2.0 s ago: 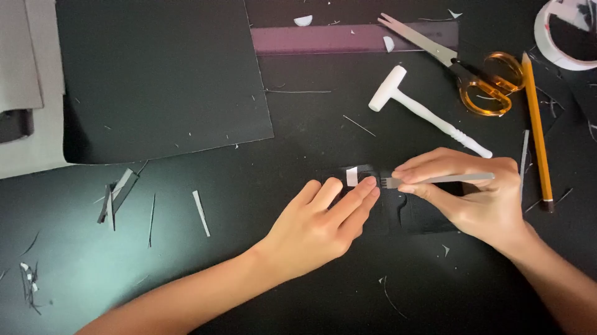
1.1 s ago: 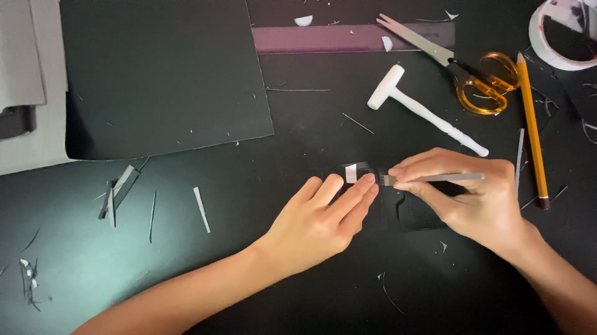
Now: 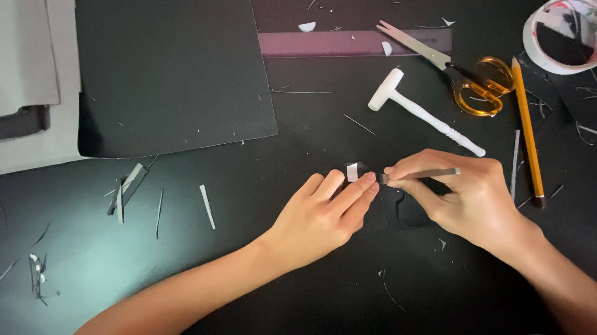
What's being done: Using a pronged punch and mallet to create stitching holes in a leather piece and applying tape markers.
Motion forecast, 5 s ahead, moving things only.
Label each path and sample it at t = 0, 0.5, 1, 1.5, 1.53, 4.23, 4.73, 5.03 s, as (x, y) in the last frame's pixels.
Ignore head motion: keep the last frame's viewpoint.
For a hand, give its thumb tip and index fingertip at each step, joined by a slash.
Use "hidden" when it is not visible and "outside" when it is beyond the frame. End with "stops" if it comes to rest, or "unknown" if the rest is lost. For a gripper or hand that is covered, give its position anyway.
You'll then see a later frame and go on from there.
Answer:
metal pronged punch: (420, 174) (404, 172) (400, 174) (400, 172) (400, 172) (403, 168) (400, 172) (406, 172)
white mallet: (422, 114) (422, 114) (422, 114) (458, 113) (465, 116) hidden (588, 98) (536, 96)
left hand: (364, 197)/(373, 186) (413, 190)/(415, 168) (406, 178)/(404, 174) (402, 184)/(397, 178) (402, 183)/(397, 179) (399, 183)/(396, 178) (399, 183)/(393, 178) (404, 189)/(397, 185)
right hand: (393, 179)/(392, 181) (415, 181)/(394, 177) (411, 172)/(417, 139) (486, 145)/(508, 121) (497, 151)/(518, 117) (592, 227)/(594, 241) (545, 225)/(539, 217) (579, 212)/(584, 210)

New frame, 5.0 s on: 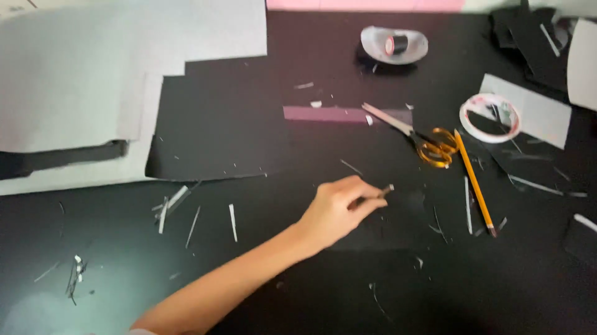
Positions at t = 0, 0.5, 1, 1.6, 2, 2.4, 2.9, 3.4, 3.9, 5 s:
metal pronged punch: (383, 193) (381, 191) (385, 187) (416, 187) (411, 201) (409, 200) (409, 201) (407, 198) (403, 197) (392, 200)
white mallet: (472, 153) (419, 149) (402, 157) stops
left hand: (383, 205)/(378, 201) (380, 202)/(374, 197) (374, 208)/(371, 195) (363, 217)/(362, 215) (361, 219)/(363, 215) (359, 222)/(364, 215) (360, 220)/(362, 214) (361, 218)/(361, 214) (359, 217)/(359, 215) (371, 216)/(368, 196)
right hand: (541, 256)/(544, 254) (441, 172)/(449, 176) (375, 195)/(378, 188) (389, 195)/(395, 191) (387, 206)/(390, 200) (386, 207)/(389, 202) (385, 207)/(388, 203) (384, 205)/(386, 201) (380, 204)/(383, 200) (377, 202)/(378, 201)

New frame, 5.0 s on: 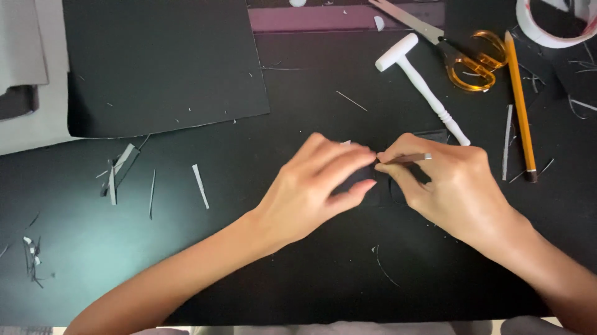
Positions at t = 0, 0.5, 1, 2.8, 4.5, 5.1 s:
metal pronged punch: (405, 159) (399, 164) (393, 164) (397, 154) (394, 152) (395, 148)
white mallet: (423, 89) (423, 89) (480, 104) hidden (522, 145) (448, 107)
left hand: (375, 185)/(371, 159) (402, 171)/(402, 164) (393, 172)/(389, 167) (396, 173)/(397, 165) (392, 165)/(386, 158) (388, 166)/(388, 159)
right hand: (383, 162)/(385, 161) (425, 140)/(438, 110) (523, 143)/(532, 90) unknown

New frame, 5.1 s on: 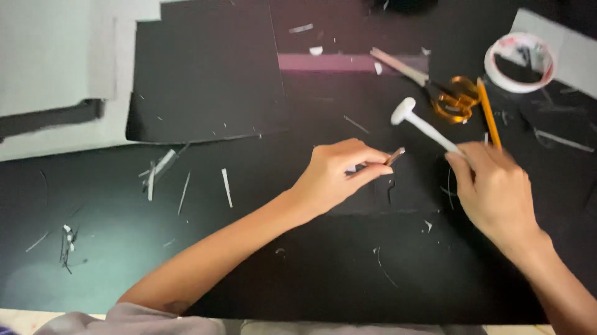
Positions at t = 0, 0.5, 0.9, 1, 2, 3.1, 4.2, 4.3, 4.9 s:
metal pronged punch: (393, 158) (406, 165) (432, 170) (430, 171) (423, 173) (418, 168) (397, 179) (393, 174) (392, 169)
white mallet: (436, 136) (420, 149) (420, 149) (420, 149) (420, 149) (420, 149) (420, 149) (420, 149) (424, 152)
left hand: (388, 173)/(387, 166) (370, 183)/(371, 180) (371, 182)/(371, 180) (370, 182)/(371, 180) (365, 182)/(370, 180) (364, 181)/(369, 179) (385, 181)/(384, 163) (398, 184)/(398, 160) (388, 172)/(390, 170)
right hand: (452, 161)/(458, 159) (387, 174)/(392, 168) (404, 174)/(406, 173) (404, 175)/(407, 173) (399, 178)/(400, 179) (393, 174)/(394, 173) (393, 178)/(391, 178) (403, 180)/(399, 182) (444, 169)/(450, 157)

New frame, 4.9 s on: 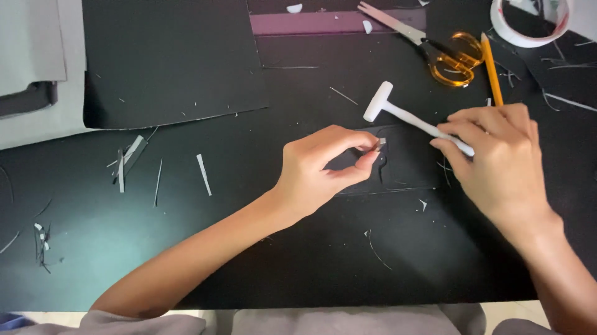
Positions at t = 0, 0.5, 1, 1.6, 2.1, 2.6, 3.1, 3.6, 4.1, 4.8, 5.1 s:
metal pronged punch: (377, 147) (412, 151) (414, 152) (402, 147) (354, 150) (339, 151) (349, 153) (362, 151) (368, 150) (367, 147) (368, 145)
white mallet: (417, 122) (411, 126) (409, 133) (417, 124) (456, 116) (455, 119) (449, 124) (461, 134) (474, 148) (501, 134) (492, 127)
left hand: (373, 150)/(374, 148) (394, 167)/(393, 138) (393, 153)/(403, 140) (393, 162)/(389, 157) (367, 161)/(354, 162) (359, 162)/(351, 155) (363, 161)/(355, 158) (367, 158)/(358, 158) stops
right hand: (439, 141)/(446, 127) (441, 148)/(447, 137) (435, 154)/(444, 142) (445, 144)/(452, 132) (485, 132)/(474, 123) (482, 134)/(471, 125) (470, 147)/(468, 148) (505, 171)/(483, 155) (507, 191)/(497, 179) (534, 193)/(517, 197) (539, 199)/(527, 178)

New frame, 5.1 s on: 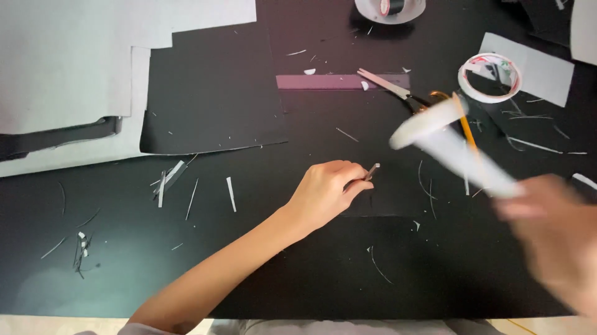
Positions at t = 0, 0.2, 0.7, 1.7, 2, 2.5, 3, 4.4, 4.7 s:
metal pronged punch: (369, 174) (369, 176) (370, 172) (368, 173) (365, 178) (369, 170) (366, 172) (378, 184) (392, 182)
white mallet: (469, 165) (419, 193) (424, 190) (431, 187) (447, 179) (433, 174) (428, 177) (384, 149) (384, 149)
left hand: (370, 185)/(361, 185) (371, 187)/(363, 187) (369, 186)/(361, 187) (370, 187)/(365, 186) (368, 187)/(359, 187) (369, 187)/(363, 185) (367, 185)/(360, 185) (339, 188)/(347, 187) (340, 191)/(348, 189)
right hand: (515, 224)/(503, 206) (517, 237)/(489, 220) (504, 199)/(501, 203) (529, 241)/(523, 238) (464, 224)/(456, 210) (475, 220)/(482, 211) (466, 214)/(467, 212) (367, 183)/(364, 184) (370, 186)/(372, 183)

